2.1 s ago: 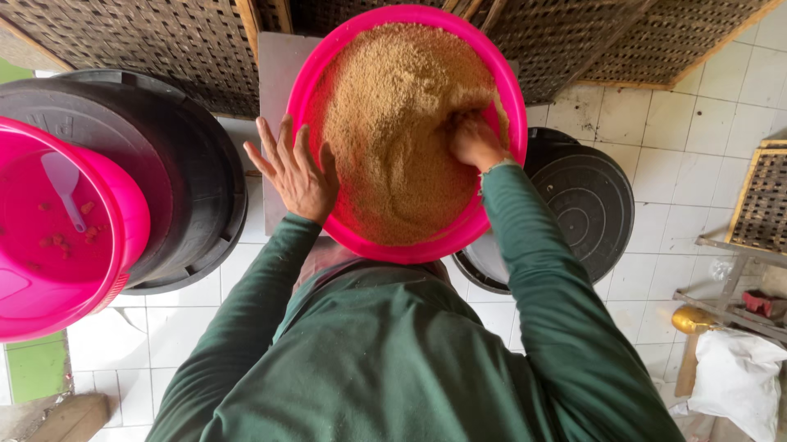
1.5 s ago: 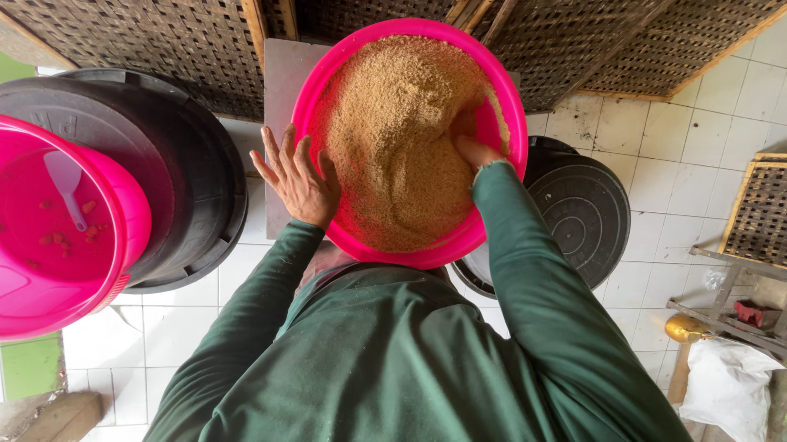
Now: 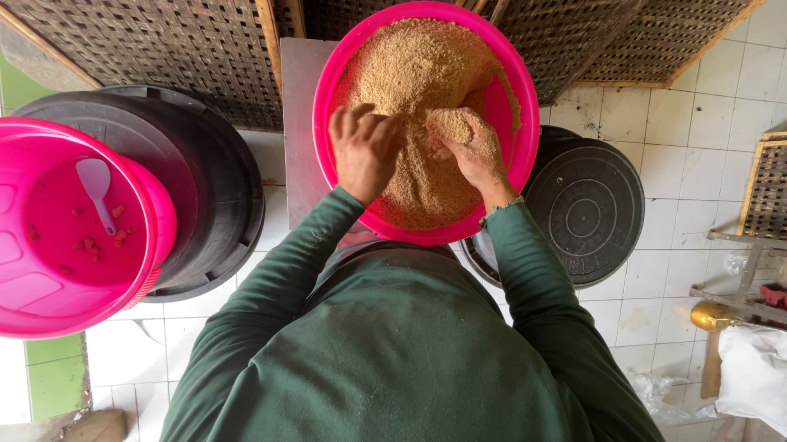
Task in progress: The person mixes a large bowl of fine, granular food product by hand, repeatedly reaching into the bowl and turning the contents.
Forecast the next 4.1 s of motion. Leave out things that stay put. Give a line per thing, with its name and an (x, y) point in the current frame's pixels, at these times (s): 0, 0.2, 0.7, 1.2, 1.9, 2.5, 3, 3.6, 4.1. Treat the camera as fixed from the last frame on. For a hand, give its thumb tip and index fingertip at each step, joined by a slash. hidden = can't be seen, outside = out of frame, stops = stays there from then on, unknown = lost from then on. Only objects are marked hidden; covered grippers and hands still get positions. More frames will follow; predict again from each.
left hand: (404, 131)/(400, 114) (433, 134)/(430, 114) (434, 120)/(432, 108) (435, 123)/(432, 119) (449, 154)/(469, 115) (450, 146)/(450, 126) (437, 138)/(433, 102) (355, 149)/(351, 136) (60, 231)/(27, 259)
right hand: (441, 135)/(446, 117) (448, 134)/(450, 116) (469, 143)/(464, 136) (466, 130)/(501, 94) (468, 123)/(473, 110) (465, 134)/(468, 116) (474, 147)/(480, 110) (461, 140)/(463, 129) (477, 123)/(477, 121)

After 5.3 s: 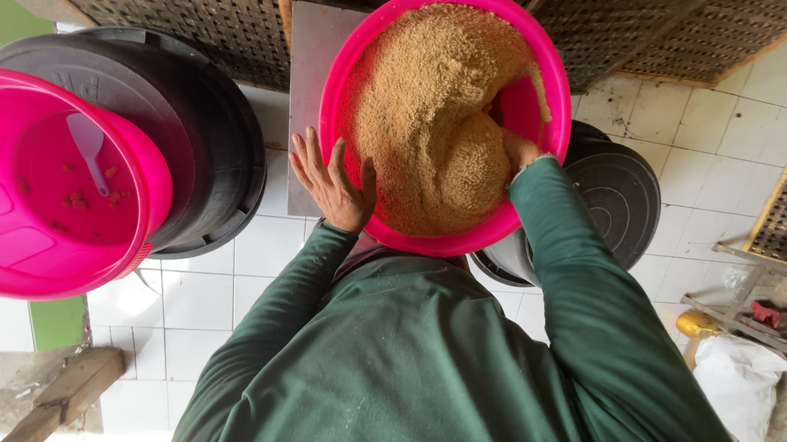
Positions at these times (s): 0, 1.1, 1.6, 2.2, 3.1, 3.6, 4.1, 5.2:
left hand: (366, 156)/(337, 136) (372, 158)/(346, 139) (376, 156)/(351, 136) (374, 149)/(359, 129) (382, 152)/(366, 131) (377, 145)/(359, 125) (367, 179)/(348, 185) (366, 139)/(344, 120)
right hand: (490, 122)/(474, 136) (476, 125)/(462, 119) (470, 144)/(462, 125) (488, 99)/(481, 104) (465, 110)/(462, 95) (485, 124)/(480, 107) (505, 130)/(506, 117) (480, 146)/(484, 142)

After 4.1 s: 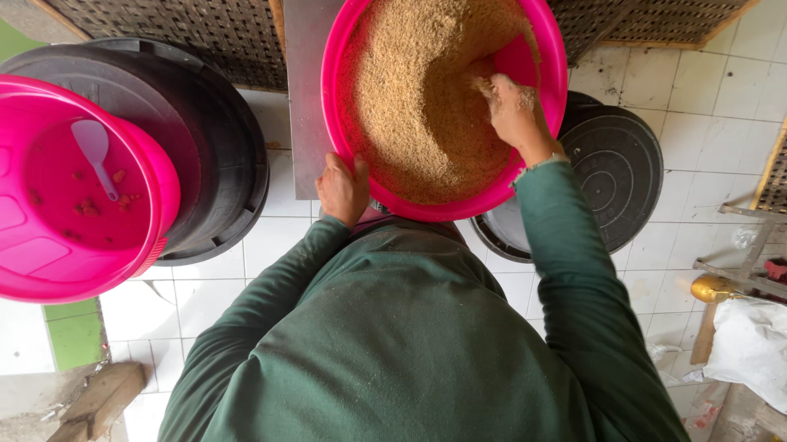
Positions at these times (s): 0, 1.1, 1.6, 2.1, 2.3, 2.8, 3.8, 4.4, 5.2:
left hand: (362, 158)/(344, 165) (356, 113)/(334, 94) (351, 113)/(333, 95) (352, 112)/(334, 94) (354, 111)/(335, 95) (419, 110)/(413, 96) (164, 128)/(164, 127) (51, 186)/(45, 184) (403, 129)/(405, 116)
right hand: (494, 100)/(493, 87) (473, 123)/(476, 120) (463, 117)/(461, 128) (478, 107)/(452, 109) (455, 106)/(441, 94) (445, 105)/(436, 95) (464, 102)/(469, 100) (463, 116)/(460, 113) (474, 119)/(456, 104)

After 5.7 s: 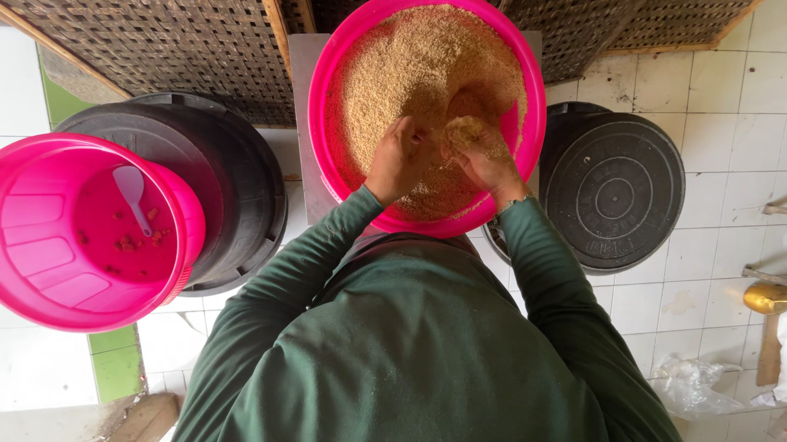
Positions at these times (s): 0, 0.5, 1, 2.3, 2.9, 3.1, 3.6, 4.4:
tan granular food mixture: (428, 110) (429, 112) (429, 112) (411, 114) (417, 110) (423, 107) (412, 115) (415, 108)
left hand: (429, 142)/(425, 134) (436, 141)/(435, 130) (435, 140)/(431, 131) (181, 218)/(183, 220) (59, 252)/(56, 254) (59, 264)/(52, 260) (137, 168)/(127, 156) (373, 147)/(372, 136)
right hand: (451, 140)/(446, 129) (447, 141)/(446, 130) (444, 145)/(440, 137) (433, 96)/(435, 91) (446, 109)/(447, 95) (454, 110)/(450, 96) (453, 123)/(447, 116) (439, 123)/(439, 117)

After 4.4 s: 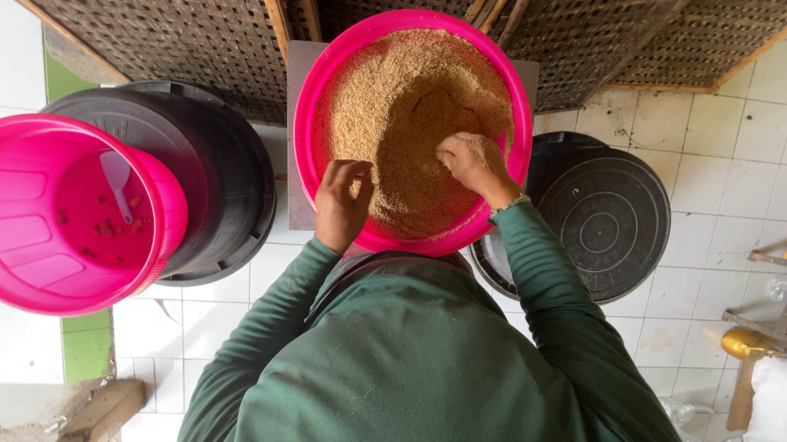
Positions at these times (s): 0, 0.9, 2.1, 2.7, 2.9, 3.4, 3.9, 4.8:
left hand: (366, 173)/(367, 162) (429, 36)/(429, 44) (56, 201)/(64, 205) (94, 212)/(61, 201) (220, 179)/(186, 167) (317, 162)/(278, 145) (320, 161)/(286, 146) (329, 161)/(296, 143)
right hand: (437, 151)/(438, 145) (471, 149)/(472, 141) (455, 157)/(467, 142) (464, 116)/(473, 99) (453, 103)/(467, 104) (457, 119)/(467, 116) (464, 134)/(457, 137) (478, 136)/(482, 130)

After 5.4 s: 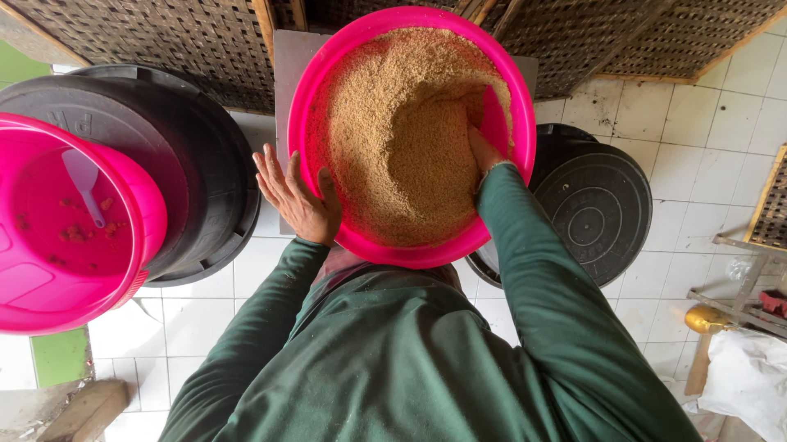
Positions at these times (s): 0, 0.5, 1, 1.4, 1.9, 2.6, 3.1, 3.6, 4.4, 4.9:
tan granular food mixture: (408, 135) (412, 134) (414, 131) (403, 153) (408, 181) (409, 175) (408, 186) stops
left hand: (323, 169)/(292, 150) (325, 169)/(294, 150) (328, 168)/(299, 150) (380, 160)/(372, 142) (416, 162)/(418, 151) (410, 151)/(416, 138) (411, 150)/(409, 127) (413, 154)/(408, 131) (418, 174)/(409, 125) (417, 172)/(422, 157)
right hand: (462, 126)/(441, 135) (463, 125)/(458, 118) (447, 136)/(436, 122) (424, 158)/(426, 140) (430, 167)/(434, 149) (443, 166)/(439, 150) (447, 173)/(455, 144) (451, 174)/(456, 144) (440, 169)/(446, 160) (429, 191)/(437, 177)

